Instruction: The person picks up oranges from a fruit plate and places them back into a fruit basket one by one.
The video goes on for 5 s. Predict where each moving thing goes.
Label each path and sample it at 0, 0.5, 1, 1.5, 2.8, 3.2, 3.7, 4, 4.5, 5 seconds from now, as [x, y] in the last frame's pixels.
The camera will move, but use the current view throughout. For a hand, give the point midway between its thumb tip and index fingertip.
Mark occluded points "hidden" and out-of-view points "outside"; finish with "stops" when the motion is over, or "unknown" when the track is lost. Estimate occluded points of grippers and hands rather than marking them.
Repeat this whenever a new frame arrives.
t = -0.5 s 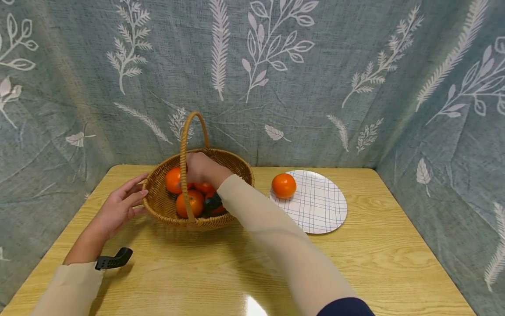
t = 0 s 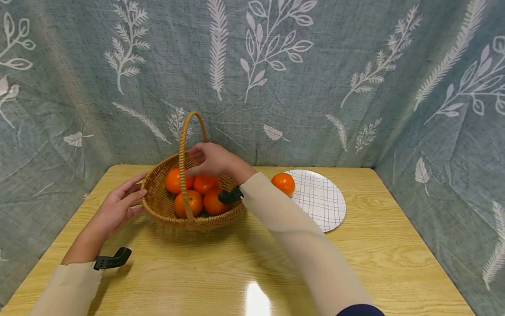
orange: [283, 184] [283, 184] [283, 184] [283, 184] [282, 184] [281, 178] [272, 167] [266, 161] [242, 158] [227, 167]
right hand: [180, 163] [211, 155] [246, 156] [268, 167] [271, 178] [269, 172] [261, 162] [254, 157] [232, 155] [216, 163]

